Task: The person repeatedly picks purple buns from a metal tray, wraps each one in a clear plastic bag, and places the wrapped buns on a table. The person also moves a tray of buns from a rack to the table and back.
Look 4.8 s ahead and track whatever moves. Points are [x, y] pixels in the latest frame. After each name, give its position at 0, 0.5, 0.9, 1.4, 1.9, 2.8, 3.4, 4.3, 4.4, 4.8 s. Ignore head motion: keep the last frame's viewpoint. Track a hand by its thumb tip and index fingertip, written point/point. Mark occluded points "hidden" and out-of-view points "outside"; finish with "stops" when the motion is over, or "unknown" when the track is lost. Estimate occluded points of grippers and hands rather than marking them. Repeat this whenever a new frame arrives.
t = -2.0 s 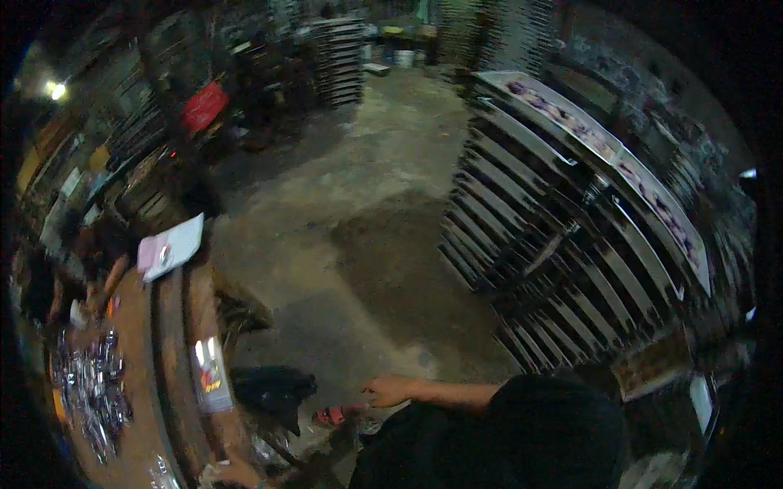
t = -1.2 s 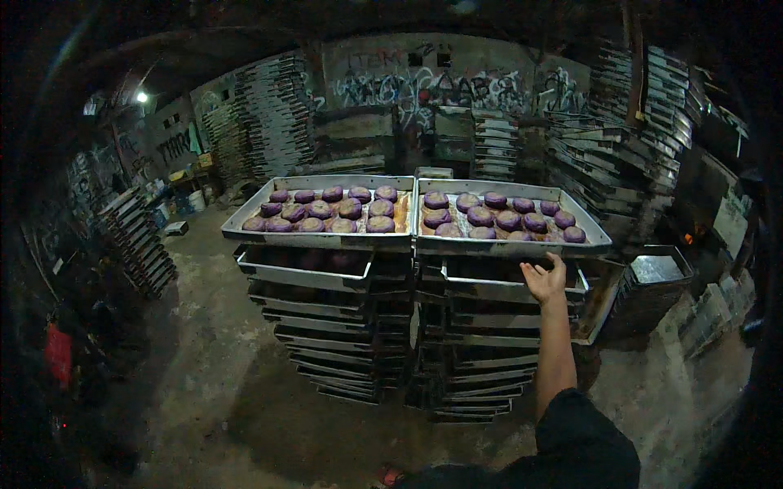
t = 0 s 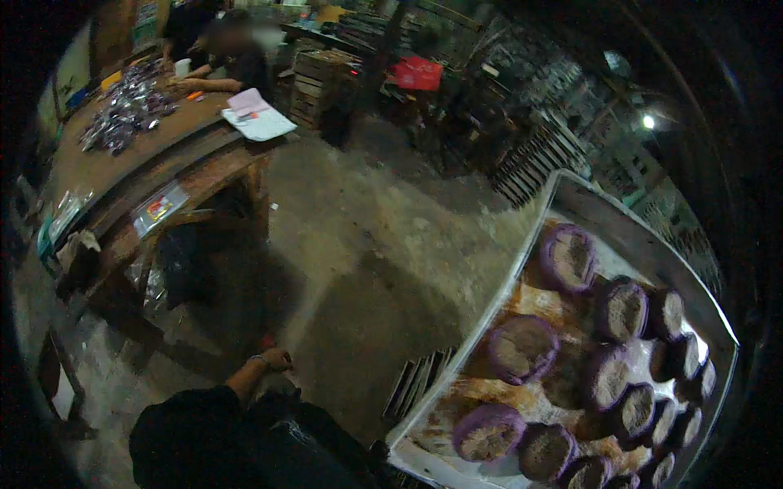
metal baking tray: [587, 367] [336, 385] [274, 370] [259, 331] [261, 278] stops
small red and yellow packet: [159, 207] [159, 207] [180, 259] [247, 367] [382, 486] outside outside outside stops
purple bun: [684, 356] [394, 349] [318, 315] [297, 275] [295, 213] stops
purple bun: [666, 314] [331, 331] [245, 322] [235, 290] [237, 204] stops
purple bun: [621, 311] [272, 353] [199, 376] [191, 342] [194, 253] stops
purple bun: [606, 377] [310, 402] [249, 417] [232, 387] [232, 306] stops
purple bun: [568, 258] [199, 354] [148, 404] [145, 370] [140, 274] stops
purple bun: [522, 348] [227, 423] outside [187, 462] [175, 373] stops
purple bun: [488, 433] [276, 461] outside outside [227, 393] stops
left hand: [292, 369]/[288, 363] [247, 446]/[242, 439] outside outside/[393, 488] [395, 460]/[389, 462] [377, 442]/[386, 436] [396, 425]/[402, 421] [355, 416]/[311, 443] [354, 411]/[311, 440] [369, 429]/[355, 448]
right hand: outside/[572, 483] outside outside/[429, 484] [432, 464]/[397, 469] [404, 461]/[397, 454] [395, 479]/[380, 484] outside [418, 392]/[395, 368] [414, 395]/[388, 374] [425, 378]/[398, 362]

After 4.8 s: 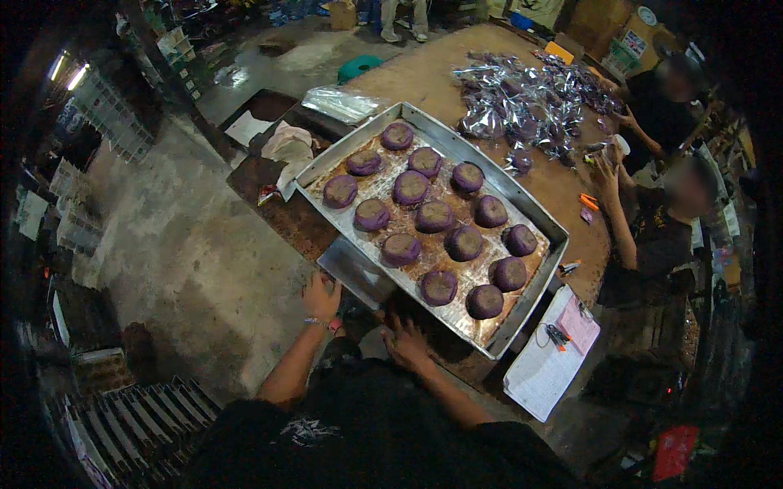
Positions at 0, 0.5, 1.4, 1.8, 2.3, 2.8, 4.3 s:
purple bun: [489, 211] [489, 211] [501, 280] [505, 273] [528, 249] [398, 280] hidden
clear plastic bag: hidden hidden [369, 261] [348, 271] [347, 261] [359, 251] hidden
left hand: [341, 284]/[325, 278] [368, 287]/[369, 296] [382, 280]/[383, 279] [372, 285]/[374, 286] [363, 260]/[367, 268] [377, 265]/[379, 261] [384, 297]/[378, 300]
right hand: [384, 334]/[397, 314] [478, 260]/[485, 250] [493, 286]/[514, 261] [496, 283]/[512, 257] [510, 261]/[538, 244] [385, 282]/[390, 261] [498, 158]/[514, 156]

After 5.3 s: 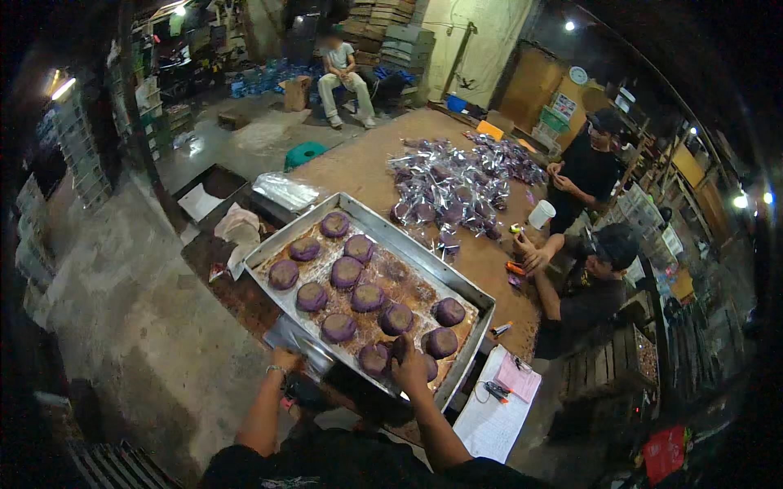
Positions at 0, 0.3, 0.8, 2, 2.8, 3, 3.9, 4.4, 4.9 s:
purple bun: [404, 351] [402, 348] [402, 329] [311, 341] hidden hidden hidden hidden hidden
purple bun: [358, 249] [358, 249] [358, 249] [358, 249] [370, 248] [378, 239] [379, 345] [313, 350] [304, 339]
clear plastic bag: hidden [307, 352] [273, 337] [306, 337] hidden hidden hidden hidden hidden
left hand: [303, 355]/[300, 355] [295, 347]/[297, 344] [285, 349]/[289, 350] [325, 362]/[325, 357] [302, 364]/[296, 370] [301, 365]/[298, 372] [284, 348]/[287, 352] [286, 343]/[285, 345] [310, 355]/[309, 345]
right hand: [395, 360]/[407, 334] [395, 354]/[406, 331] [397, 338]/[407, 315] [316, 366]/[319, 332] [369, 246]/[390, 234] [377, 248]/[388, 226] [378, 357]/[380, 325] [305, 360]/[312, 338] [305, 360]/[304, 330]

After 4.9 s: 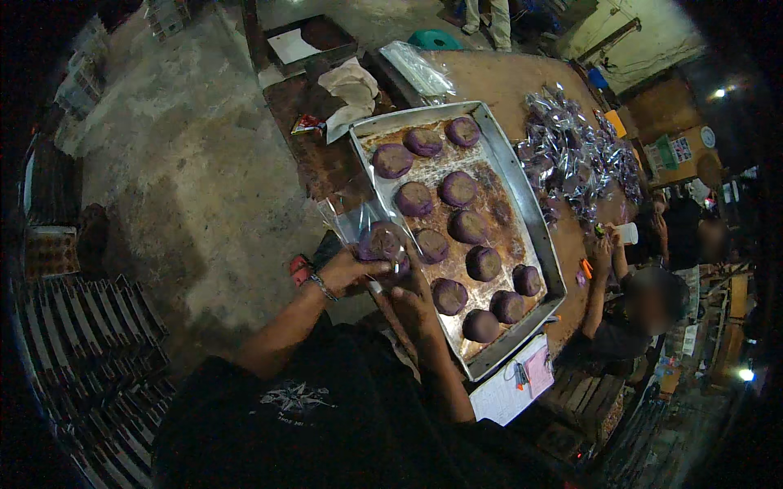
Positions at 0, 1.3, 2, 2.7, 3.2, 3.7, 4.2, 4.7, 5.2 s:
purple bun: [458, 188] [464, 275] [453, 293] [373, 272] [376, 222] [428, 177] hidden hidden hidden
purple bun: [462, 132] [462, 132] [462, 132] [462, 132] [462, 132] [462, 132] [462, 132] [485, 132] [447, 280]
clear plastic bag: hidden hidden [351, 230] [349, 226] [356, 203] [421, 172] hidden hidden hidden
left hand: [386, 270]/[386, 254] [355, 257]/[351, 260] [361, 240]/[358, 245] [363, 242]/[363, 243] [369, 224]/[369, 218] [405, 274]/[401, 277] [359, 259]/[354, 260] [372, 260]/[362, 250] [361, 245]/[357, 250]
right hand: [393, 284]/[399, 243] [461, 279]/[481, 262] [452, 298]/[470, 269] [379, 281]/[388, 259] [373, 246]/[394, 213] [461, 209]/[459, 186] [477, 165]/[493, 152] [476, 140]/[492, 123] [444, 288]/[456, 264]

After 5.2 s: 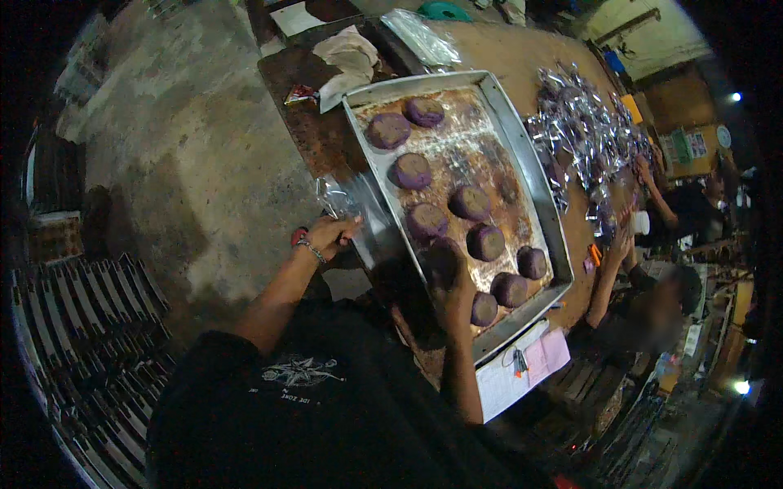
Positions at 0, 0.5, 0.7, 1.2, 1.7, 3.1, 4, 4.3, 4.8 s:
purple bun: [443, 260] [390, 280] [381, 256] [364, 183] [562, 75] hidden hidden hidden hidden
purple bun: [425, 111] [425, 111] [425, 111] [425, 111] [425, 111] [462, 276] [460, 268] [471, 277] [393, 260]
clear plastic bag: [336, 199] [343, 230] [351, 216] [349, 178] [557, 92] hidden hidden hidden hidden
clear plastic bag: hidden hidden hidden hidden hidden hidden [345, 196] [339, 196] [341, 222]
left hand: [357, 219]/[353, 224] [367, 259]/[363, 254] [362, 251]/[366, 241] [368, 209]/[376, 193] [360, 239]/[347, 237] [376, 223]/[364, 219] [357, 218]/[354, 223] [359, 220]/[359, 229] [379, 258]/[380, 252]
right hand: [440, 268]/[455, 243] [383, 287]/[395, 263] [384, 273]/[392, 242] [366, 215]/[380, 180] [547, 113]/[549, 105] [446, 279]/[483, 263] [449, 274]/[479, 250] [447, 278]/[489, 273] [379, 285]/[401, 242]

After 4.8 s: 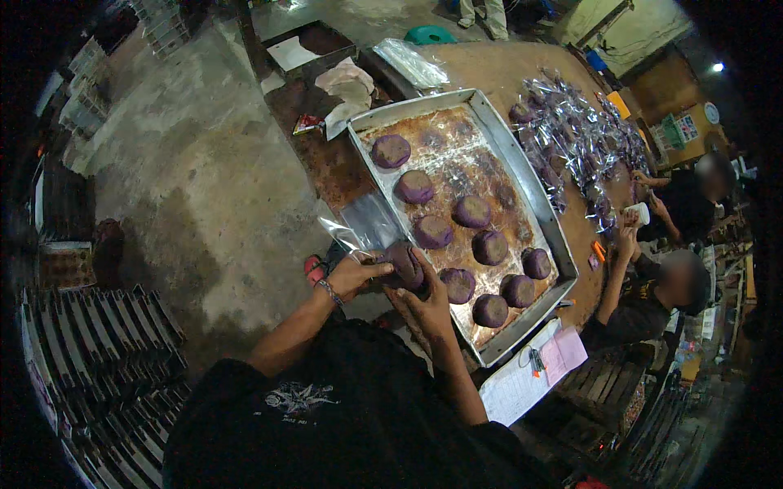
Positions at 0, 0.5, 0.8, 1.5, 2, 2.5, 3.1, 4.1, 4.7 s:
purple bun: [405, 265] [376, 197] [380, 177] hidden hidden hidden hidden hidden hidden
purple bun: [390, 152] [390, 152] [390, 152] [390, 152] [397, 148] [472, 273] [484, 247] [397, 222] [409, 274]
clear plastic bag: [354, 237] [361, 203] [372, 188] hidden hidden hidden hidden hidden hidden
clear plastic bag: hidden hidden hidden hidden hidden hidden [337, 207] [378, 184] [378, 225]
left hand: [391, 267]/[392, 263] [377, 221]/[387, 218] [377, 198]/[389, 192] [370, 254]/[363, 263] [359, 260]/[352, 255] [376, 245]/[370, 247] [351, 213]/[346, 218] [372, 206]/[372, 200] [381, 230]/[383, 233]
right hand: [394, 290]/[411, 250] [380, 221]/[395, 194] [384, 211]/[385, 179] [506, 144]/[522, 143] [392, 155]/[411, 133] [459, 279]/[485, 258] [467, 256]/[495, 240] [383, 231]/[401, 205] [409, 296]/[412, 266]

